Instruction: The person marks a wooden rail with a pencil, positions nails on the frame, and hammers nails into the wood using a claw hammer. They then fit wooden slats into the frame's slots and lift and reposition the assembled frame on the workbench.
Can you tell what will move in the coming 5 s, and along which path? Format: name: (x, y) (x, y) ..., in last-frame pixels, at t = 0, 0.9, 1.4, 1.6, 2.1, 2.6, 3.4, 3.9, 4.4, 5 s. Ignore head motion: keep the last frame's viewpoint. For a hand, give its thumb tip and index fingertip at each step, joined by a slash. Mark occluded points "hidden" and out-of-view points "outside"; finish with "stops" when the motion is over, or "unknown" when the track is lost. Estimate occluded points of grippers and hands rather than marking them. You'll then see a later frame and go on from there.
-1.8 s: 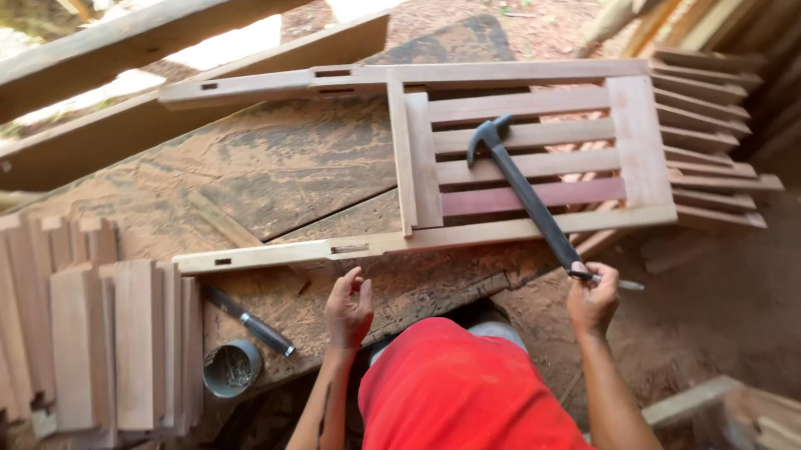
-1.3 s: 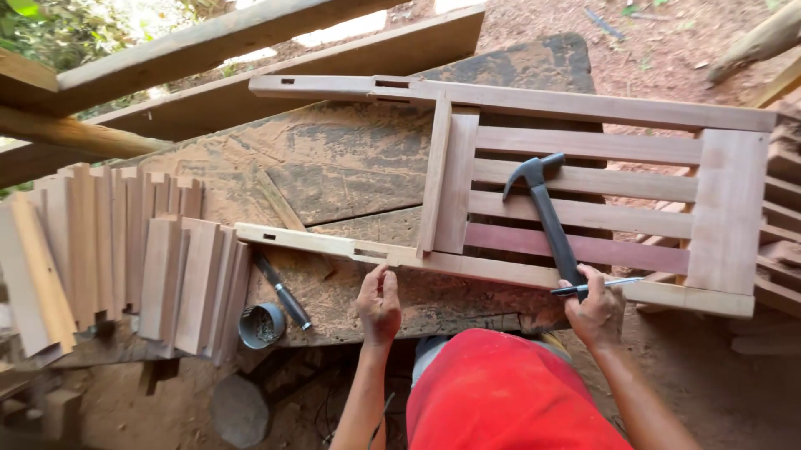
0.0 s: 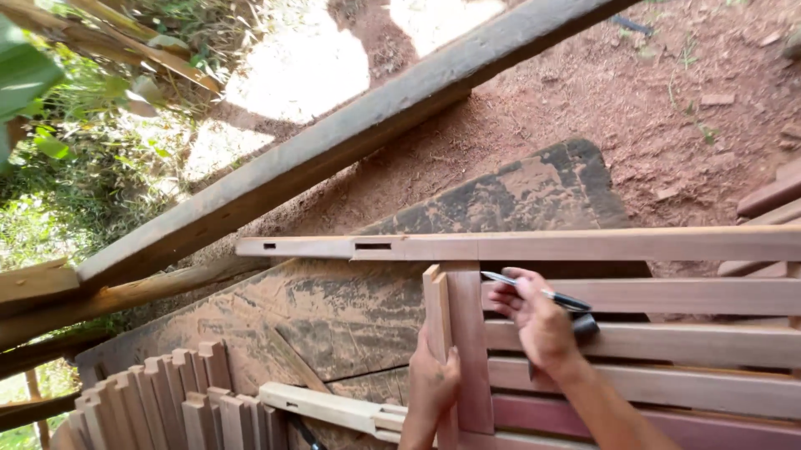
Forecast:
ballpoint pen with black cap: (536, 291) (490, 278) (487, 279) (487, 279) (488, 280) (534, 298) (581, 361) stops
short wooden rail with tenons: (441, 350) (449, 306) (450, 309) (450, 309) (451, 308) (451, 307) (452, 311) stops
left hand: (451, 354)/(430, 320) (454, 339)/(441, 317) stops
right hand: (523, 283)/(508, 272) (472, 270)/(471, 271) (469, 271)/(467, 272) (469, 271)/(468, 272) (470, 272)/(469, 273) (522, 291)/(517, 284) (559, 360)/(564, 349) (563, 363)/(566, 355) (560, 364)/(563, 355) (559, 357)/(563, 346)

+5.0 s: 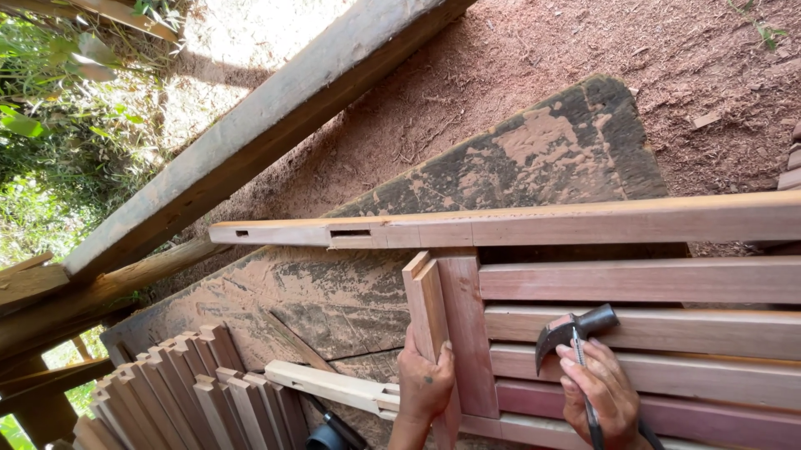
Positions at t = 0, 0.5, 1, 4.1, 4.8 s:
ballpoint pen with black cap: (584, 384) (587, 397) (584, 392) outside outside
short wooden rail with tenons: (431, 344) (439, 367) outside outside outside
left hand: (447, 346)/(436, 325) (454, 345)/(432, 319) outside/(424, 425) (264, 336)/(261, 332) (149, 398)/(147, 384)
right hand: (562, 375)/(566, 365) (562, 375)/(565, 362) (566, 376)/(563, 366) outside outside

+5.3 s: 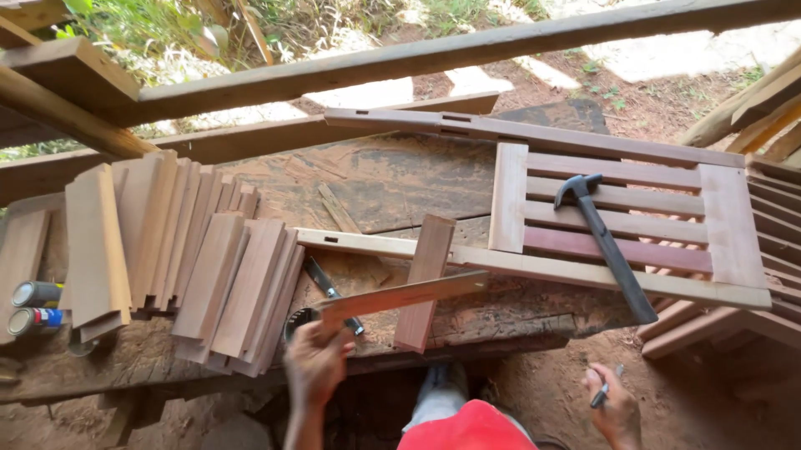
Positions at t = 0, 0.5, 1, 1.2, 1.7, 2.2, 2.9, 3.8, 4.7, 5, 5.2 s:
ballpoint pen with black cap: (607, 387) (618, 422) (606, 373) (597, 347) (594, 333) (587, 319) (537, 259) (458, 210) (452, 215) (440, 219) (473, 220)
short wooden rail with tenons: (424, 283) (424, 283) (430, 268) (430, 269) (430, 265) (429, 266) (425, 262) stops
metal try square: (382, 300) (450, 237) (466, 241) (465, 242) (462, 239) (461, 239) (458, 237) stops
left hand: (345, 333)/(334, 325) (412, 243)/(400, 228) (458, 267)/(415, 231) (455, 267)/(421, 233) stops
right hand: (589, 381)/(592, 368) (604, 405)/(603, 401) (589, 362)/(595, 352) (580, 340)/(586, 330) (578, 327)/(581, 317) (560, 318)/(571, 305) (530, 253)/(524, 238) (452, 211)/(446, 207) (451, 216)/(444, 214) (441, 220)/(439, 219) (463, 222)/(469, 225)

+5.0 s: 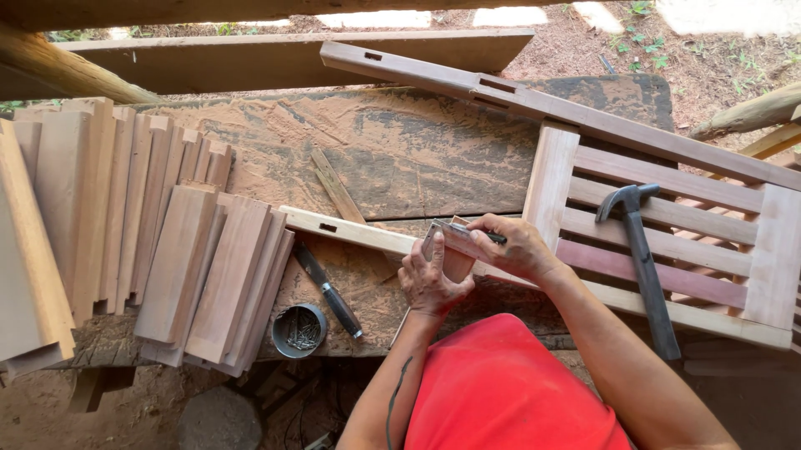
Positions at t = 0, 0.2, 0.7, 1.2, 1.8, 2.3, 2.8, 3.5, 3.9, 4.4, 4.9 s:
ballpoint pen with black cap: (473, 233) (513, 239) (484, 232) (493, 231) (474, 233) (588, 267) (571, 306) (536, 198) (658, 253) (484, 303) hidden
short wooden rail with tenons: (437, 283) (439, 283) (441, 283) (442, 284) (441, 284) (446, 285) (444, 290) (432, 327) (437, 309) (432, 314) (432, 314)
metal try square: (482, 250) (485, 251) (476, 250) (481, 249) (477, 251) (489, 262) (500, 280) (488, 169) (498, 196) stops
left hand: (471, 273)/(440, 234) (472, 272)/(440, 235) (469, 273)/(439, 236) (468, 276)/(440, 237) (467, 275)/(438, 236) (473, 279)/(436, 237) (443, 284)/(419, 256) (429, 344)/(440, 297) (432, 329)/(441, 289) (314, 309)/(311, 299) (332, 323)/(339, 304)
right hand: (474, 235)/(471, 231) (501, 240)/(505, 241) (474, 236)/(469, 228) (482, 236)/(477, 225) (471, 238)/(471, 234) (577, 275)/(571, 262) (542, 335)/(557, 307) (506, 227)/(523, 192) (639, 288)/(665, 258) (498, 328)/(495, 311) (476, 313)/(472, 293)

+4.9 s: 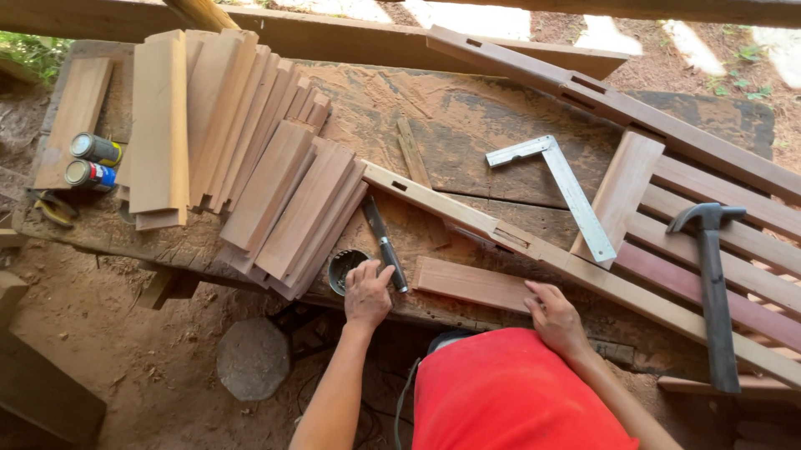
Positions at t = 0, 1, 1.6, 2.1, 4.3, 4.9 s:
black claw hammer: (713, 294) (692, 292) outside outside hidden hidden
black-handled chisel: (384, 243) (470, 288) (594, 311) (564, 294) (417, 266) (417, 266)
left hand: (383, 284)/(393, 268) (507, 270)/(500, 270) (630, 322)/(620, 323) (578, 308)/(582, 275) (554, 202)/(552, 197) (377, 224)/(373, 207)
right hand: (525, 301)/(525, 282) (684, 362)/(703, 348) outside (630, 438)/(614, 432) unknown

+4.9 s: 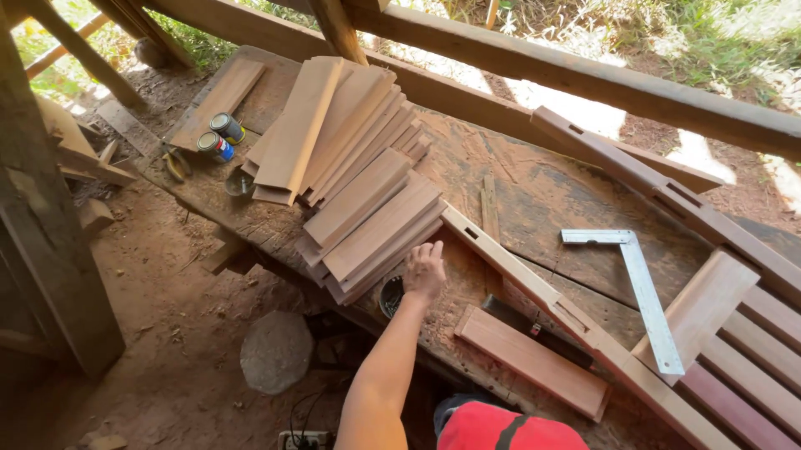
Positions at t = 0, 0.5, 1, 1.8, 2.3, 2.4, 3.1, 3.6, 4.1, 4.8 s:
black-handled chisel: (536, 330) (559, 320) (597, 341) outside outside outside (783, 432) (778, 422) (765, 412) (745, 401)
left hand: (440, 259)/(440, 242) (528, 326)/(516, 315) (528, 327)/(516, 307) (624, 378)/(635, 346) (653, 399)/(676, 373) stops

